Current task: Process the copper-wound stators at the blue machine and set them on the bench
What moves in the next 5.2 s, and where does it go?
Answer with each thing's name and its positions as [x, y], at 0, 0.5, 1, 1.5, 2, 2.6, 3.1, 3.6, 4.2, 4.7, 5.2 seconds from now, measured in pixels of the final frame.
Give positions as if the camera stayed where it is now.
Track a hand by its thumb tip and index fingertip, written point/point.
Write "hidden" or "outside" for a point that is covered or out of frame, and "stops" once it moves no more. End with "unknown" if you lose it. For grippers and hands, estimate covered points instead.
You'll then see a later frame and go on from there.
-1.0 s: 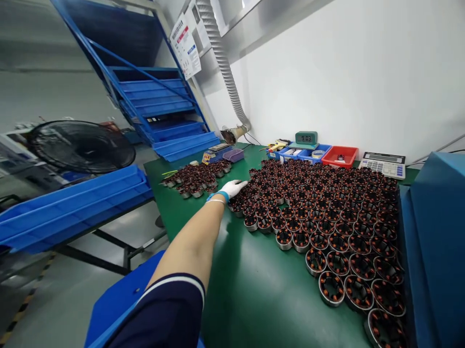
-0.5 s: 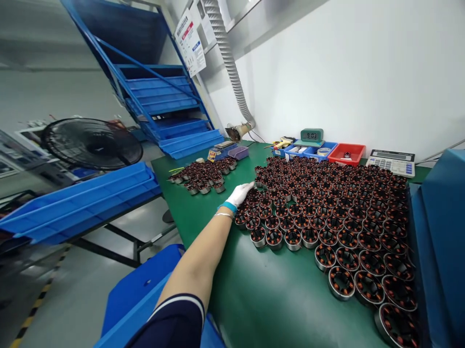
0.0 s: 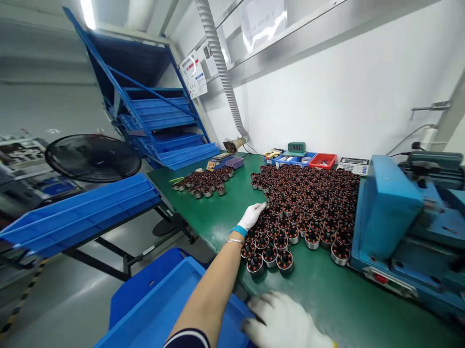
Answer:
copper-wound stator: hidden hidden hidden [275, 254] [266, 248] outside outside outside outside outside outside
left hand: [267, 205]/[267, 204] [277, 222]/[276, 223] [271, 235]/[261, 232] unknown
right hand: [246, 343]/[246, 310] outside/[284, 319] outside outside outside outside outside outside outside outside outside

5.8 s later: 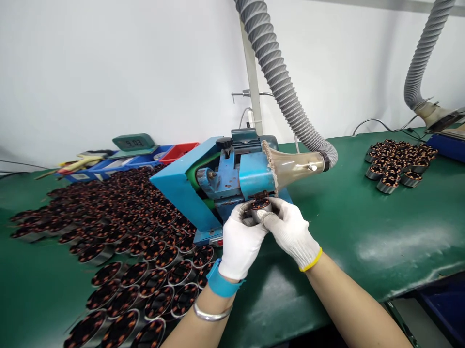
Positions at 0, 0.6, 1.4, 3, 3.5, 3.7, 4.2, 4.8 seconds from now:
copper-wound stator: [261, 208] [263, 206] [253, 208] hidden outside hidden hidden hidden
copper-wound stator: [86, 330] [86, 330] [86, 330] [86, 330] [86, 330] [86, 330] outside [248, 264]
left hand: [274, 218]/[259, 203] [274, 215]/[263, 200] [272, 215]/[254, 205] outside/[131, 291] outside outside/[25, 339] outside/[64, 330] [228, 255]/[226, 258]
right hand: [260, 211]/[255, 203] [262, 210]/[258, 199] [261, 211]/[255, 200] [268, 272]/[258, 236] unknown

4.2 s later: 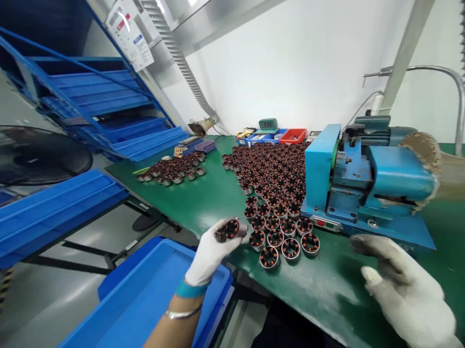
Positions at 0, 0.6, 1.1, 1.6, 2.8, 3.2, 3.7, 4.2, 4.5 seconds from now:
copper-wound stator: [230, 230] [377, 266] [405, 225] [401, 214] [405, 213] [415, 242] [391, 227] [402, 218] [408, 217]
left hand: [246, 237]/[243, 220] [359, 244]/[354, 245] [421, 253]/[395, 221] [409, 233]/[391, 222] [412, 229]/[394, 219] [403, 256]/[400, 229] [406, 244]/[376, 217] [415, 228]/[393, 208] [419, 226]/[398, 207]
right hand: [360, 271]/[356, 243] [365, 279]/[362, 235] [382, 226]/[397, 206] [381, 215]/[392, 204] [383, 212]/[395, 203] [394, 250]/[392, 219] [383, 231]/[383, 214] [396, 215]/[388, 203] [402, 214]/[392, 203]

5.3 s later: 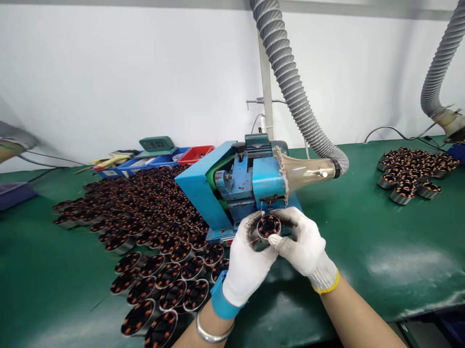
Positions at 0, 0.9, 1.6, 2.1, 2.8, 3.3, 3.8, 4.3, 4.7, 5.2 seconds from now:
copper-wound stator: [269, 228] [268, 212] [269, 215] [133, 314] outside outside hidden hidden hidden hidden
copper-wound stator: [161, 329] [161, 329] [161, 329] [161, 329] [161, 329] outside [259, 228] [269, 212] [268, 226] [262, 226]
left hand: [281, 237]/[264, 214] [279, 219]/[266, 205] [280, 222]/[268, 209] [138, 324]/[152, 272] outside/[110, 338] [182, 336]/[164, 324] [272, 236]/[263, 217] [281, 214]/[270, 207] [279, 232]/[269, 210] [274, 234]/[260, 213]
right hand: [271, 234]/[270, 216] [263, 219]/[263, 205] [267, 223]/[268, 207] [254, 278]/[257, 236] [254, 254]/[256, 236] [236, 311]/[225, 282] [260, 244]/[259, 217] [267, 222]/[272, 203] [265, 235]/[270, 208] [270, 233]/[273, 212]

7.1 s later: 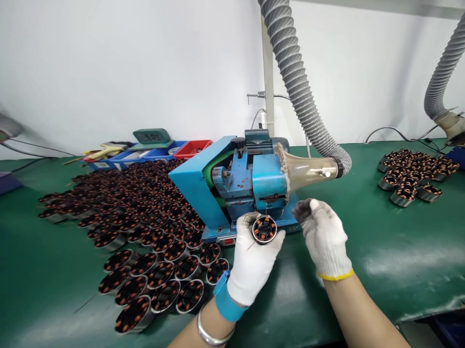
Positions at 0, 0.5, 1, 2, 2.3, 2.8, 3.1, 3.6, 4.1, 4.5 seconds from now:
copper-wound stator: [264, 229] [266, 213] [273, 216] outside outside outside outside hidden hidden hidden
copper-wound stator: [134, 315] [134, 315] [134, 315] [134, 315] [134, 317] [128, 321] [112, 334] [257, 251] [269, 226] [270, 213]
left hand: [279, 232]/[262, 217] [278, 220]/[262, 204] [283, 224]/[266, 206] [21, 341]/[12, 332] [152, 328]/[131, 310] [150, 314]/[114, 307] [136, 326]/[103, 324] [251, 256]/[246, 228] [272, 242]/[262, 212] [276, 217]/[268, 203]
right hand: [305, 204]/[300, 209] [265, 223]/[266, 204] [270, 230]/[273, 207] [261, 252]/[260, 236] [251, 259]/[252, 245] [240, 282]/[237, 268] [233, 294]/[230, 275] [250, 261]/[252, 231] [262, 235]/[269, 212] [263, 219]/[272, 203]

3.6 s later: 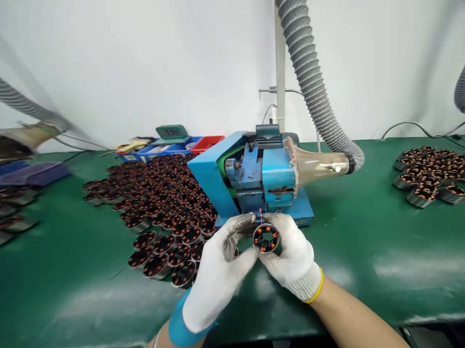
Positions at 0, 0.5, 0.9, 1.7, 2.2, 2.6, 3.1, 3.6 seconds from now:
copper-wound stator: [266, 238] [278, 217] [279, 204] [271, 221] [271, 214] [276, 203] [280, 203] [282, 201]
left hand: [260, 242]/[255, 217] [280, 232]/[271, 204] [284, 208]/[277, 195] [280, 233]/[271, 211] [283, 224]/[271, 204] [292, 208]/[279, 197] [294, 206]/[281, 196] [294, 206]/[282, 194]
right hand: [259, 248]/[261, 220] [270, 226]/[278, 204] [272, 210]/[281, 196] [272, 242]/[272, 198] [273, 218]/[270, 204] [283, 201]/[277, 197] [286, 201]/[283, 195] [289, 200]/[286, 191]

